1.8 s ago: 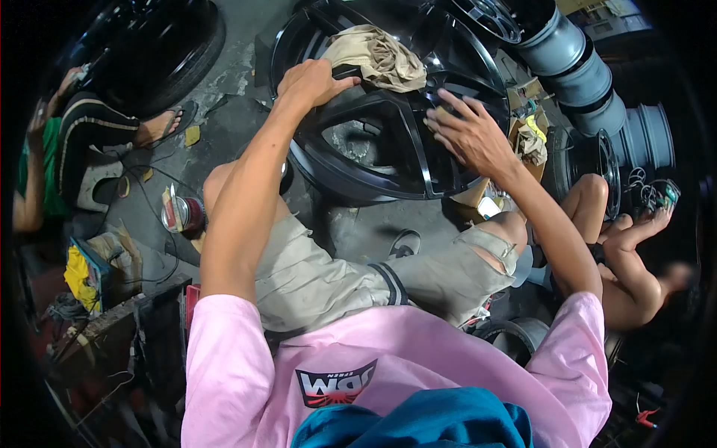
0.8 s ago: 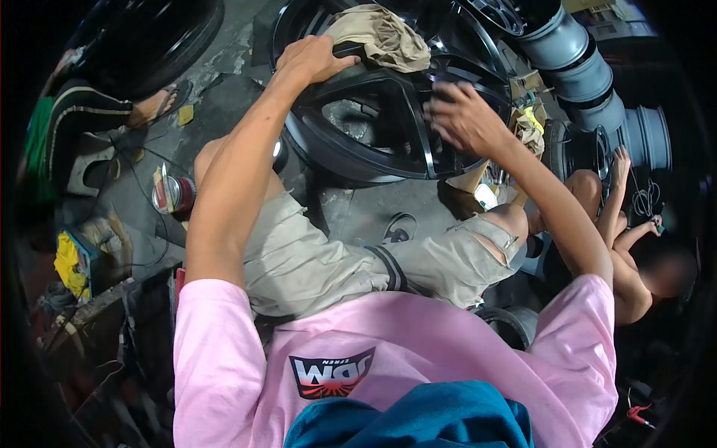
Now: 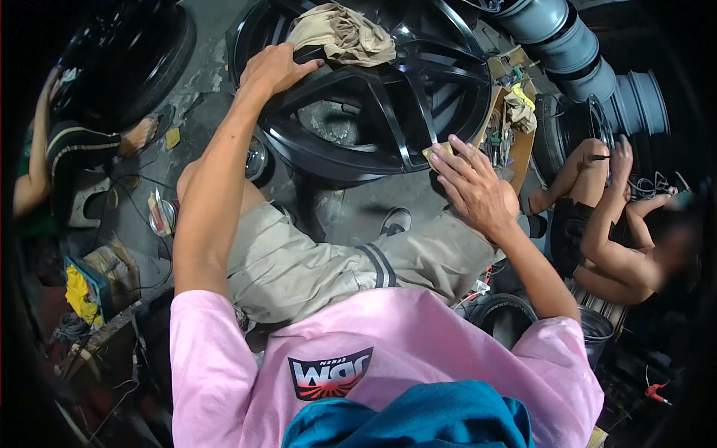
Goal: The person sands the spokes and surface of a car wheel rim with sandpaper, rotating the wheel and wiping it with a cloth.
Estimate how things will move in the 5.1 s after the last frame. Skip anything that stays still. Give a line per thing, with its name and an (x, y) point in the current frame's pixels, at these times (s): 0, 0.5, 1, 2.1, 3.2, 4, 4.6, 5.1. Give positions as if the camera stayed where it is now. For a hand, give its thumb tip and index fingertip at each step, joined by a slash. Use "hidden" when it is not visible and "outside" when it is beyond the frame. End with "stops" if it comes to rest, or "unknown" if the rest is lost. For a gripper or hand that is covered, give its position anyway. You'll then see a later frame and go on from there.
beige cloth: (345, 35) (345, 35) (345, 35) (345, 35) (377, 69) (375, 24) (370, 56) (344, 52)
yellow sandpaper piece: (437, 152) (427, 136) (402, 115) (384, 70) hidden (463, 171) hidden hidden
dark grey sanding pad: (309, 53) (307, 54) (304, 55) (304, 53) (483, 159) (462, 186) hidden hidden
left hand: (321, 64)/(288, 60) (323, 65)/(288, 56) (325, 66)/(291, 54) (326, 61)/(286, 54) (436, 114)/(428, 83) (398, 39)/(384, 10) (389, 69)/(378, 35) (402, 167)/(402, 140)
right hand: (442, 178)/(433, 155) (436, 163)/(429, 139) (397, 131)/(402, 113) (381, 74)/(384, 68) (493, 162)/(481, 162) (455, 181)/(462, 181) (449, 169)/(455, 163) (454, 170)/(456, 167)

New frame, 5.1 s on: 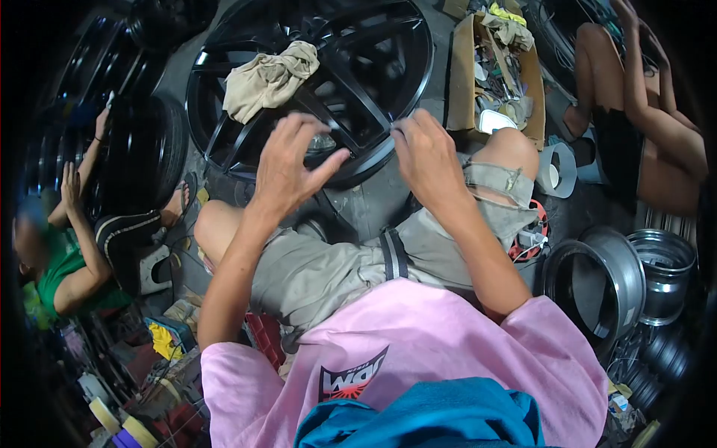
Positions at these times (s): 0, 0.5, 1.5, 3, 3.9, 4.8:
yellow sandpaper piece: hidden hidden hidden (382, 27) (394, 114) (412, 78)
left hand: (338, 156)/(324, 131) (342, 190)/(326, 148) (339, 193)/(327, 146) (209, 139)/(227, 157) (235, 89)/(235, 102) (237, 87)/(233, 104)
right hand: (398, 131)/(400, 126) (359, 157)/(355, 144) (384, 170)/(383, 161) (383, 33)/(391, 29) (416, 120)/(385, 105) (428, 93)/(414, 73)

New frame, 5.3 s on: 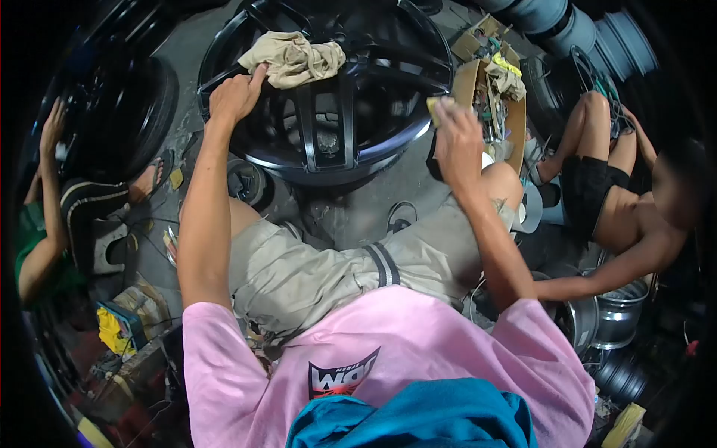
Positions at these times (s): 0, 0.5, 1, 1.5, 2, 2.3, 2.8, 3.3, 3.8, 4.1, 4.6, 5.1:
yellow sandpaper piece: (435, 109) (400, 153) (383, 157) (425, 128) (419, 127) (363, 165) (394, 132) (389, 134) (361, 142) (367, 142) (378, 141) (378, 141)
right hand: (443, 130)/(436, 107) (409, 179)/(398, 151) (393, 183)/(384, 157) (432, 150)/(428, 121) (432, 145)/(422, 123) (383, 178)/(358, 157) (419, 138)/(396, 124) (405, 138)/(387, 129) (362, 148)/(366, 147) (358, 175)/(355, 159) (376, 157)/(381, 148) (390, 158)/(387, 145)

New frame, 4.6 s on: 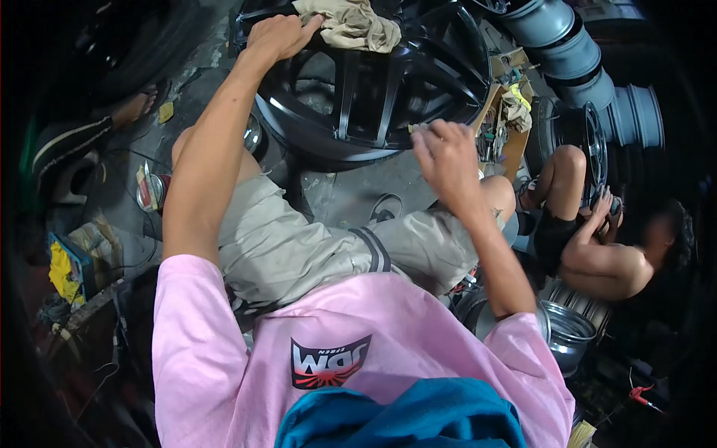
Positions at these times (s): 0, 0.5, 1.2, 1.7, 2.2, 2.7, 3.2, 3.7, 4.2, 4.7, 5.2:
yellow sandpaper piece: (417, 130) (415, 130) (441, 129) hidden hidden hidden hidden (437, 151) (426, 139) (442, 130) (418, 134)
left hand: (322, 22)/(290, 38) (320, 20)/(289, 37) (322, 19)/(291, 38) (310, 37)/(298, 28) (255, 62)/(242, 90) (238, 46)/(231, 78) outside/(255, 11) outside/(247, 2) (270, 5)/(238, 18) (267, 3)/(247, 23) outside/(239, 14)
right hand: (411, 144)/(416, 137) (421, 150)/(422, 136) (441, 134)/(442, 132) (469, 50)/(468, 50) (461, 47)/(459, 58) (457, 61)/(455, 70) (455, 92)/(457, 113) (429, 170)/(426, 154) (423, 147)/(421, 141) (452, 144)/(448, 134) (422, 157)/(425, 132)

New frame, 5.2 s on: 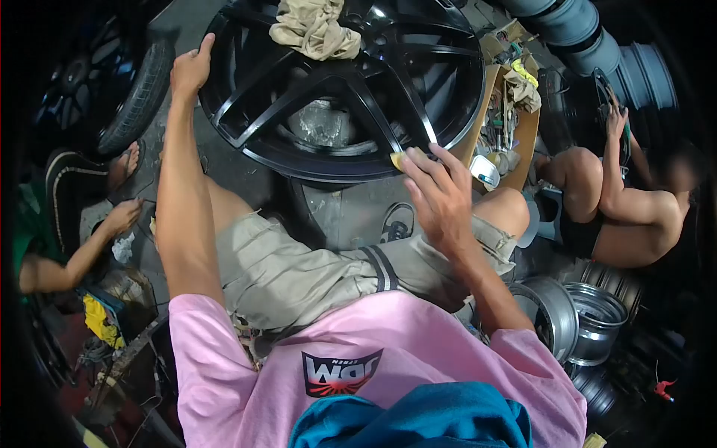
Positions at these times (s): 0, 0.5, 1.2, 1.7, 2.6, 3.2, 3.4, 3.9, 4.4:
yellow sandpaper piece: (400, 160) (391, 71) (415, 109) (432, 147) (396, 147) (404, 155) (388, 127) (378, 130) (395, 150)
left hand: (213, 37)/(201, 58) (315, 68)/(273, 44) (317, 91)/(272, 47) (284, 71)/(266, 50) (290, 51)/(259, 63) (291, 52)/(259, 69) (294, 56)/(251, 60) (295, 54)/(261, 79) (292, 57)/(260, 78)
right hand: (410, 184)/(406, 158) (386, 88)/(382, 72) (419, 129)/(407, 116) (430, 155)/(423, 144) (397, 172)/(398, 147) (405, 177)/(405, 154) (393, 149)/(392, 124) (383, 158)/(380, 131) (393, 176)/(388, 150)

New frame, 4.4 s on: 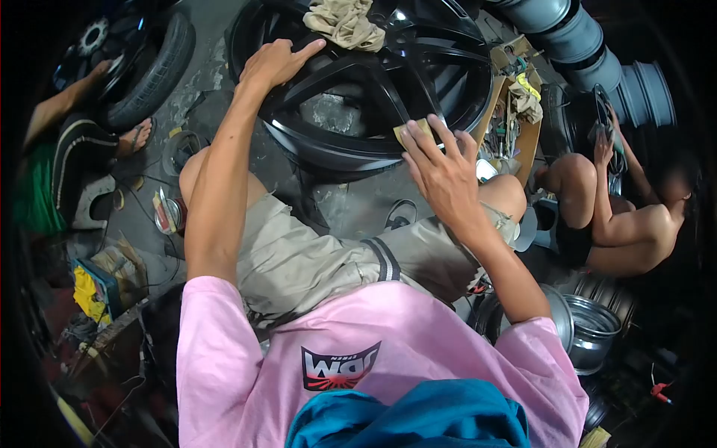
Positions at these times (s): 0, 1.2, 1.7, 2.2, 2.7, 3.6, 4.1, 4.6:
beige cloth: (343, 24) (343, 24) (343, 24) (343, 24) (343, 24) (357, 6) (344, 18) (344, 18)
yellow sandpaper piece: (412, 132) (355, 55) (462, 168) (439, 139) hidden hidden hidden hidden
dark grey sanding pad: hidden hidden hidden hidden (478, 164) (478, 178) (460, 142) (451, 157)
left hand: (322, 43)/(286, 62) (327, 49)/(288, 62) (323, 48)/(290, 52) (332, 68)/(306, 36) (419, 125)/(416, 113) (399, 45)/(380, 43) (320, 15)/(308, 6) (319, 16)/(305, 8)
right hand: (408, 157)/(406, 132) (362, 68)/(357, 56) (460, 188)/(454, 172) (432, 142)/(429, 134) (497, 158)/(474, 158) (464, 171)/(474, 172) (457, 150)/(460, 142) (457, 156)/(459, 151)

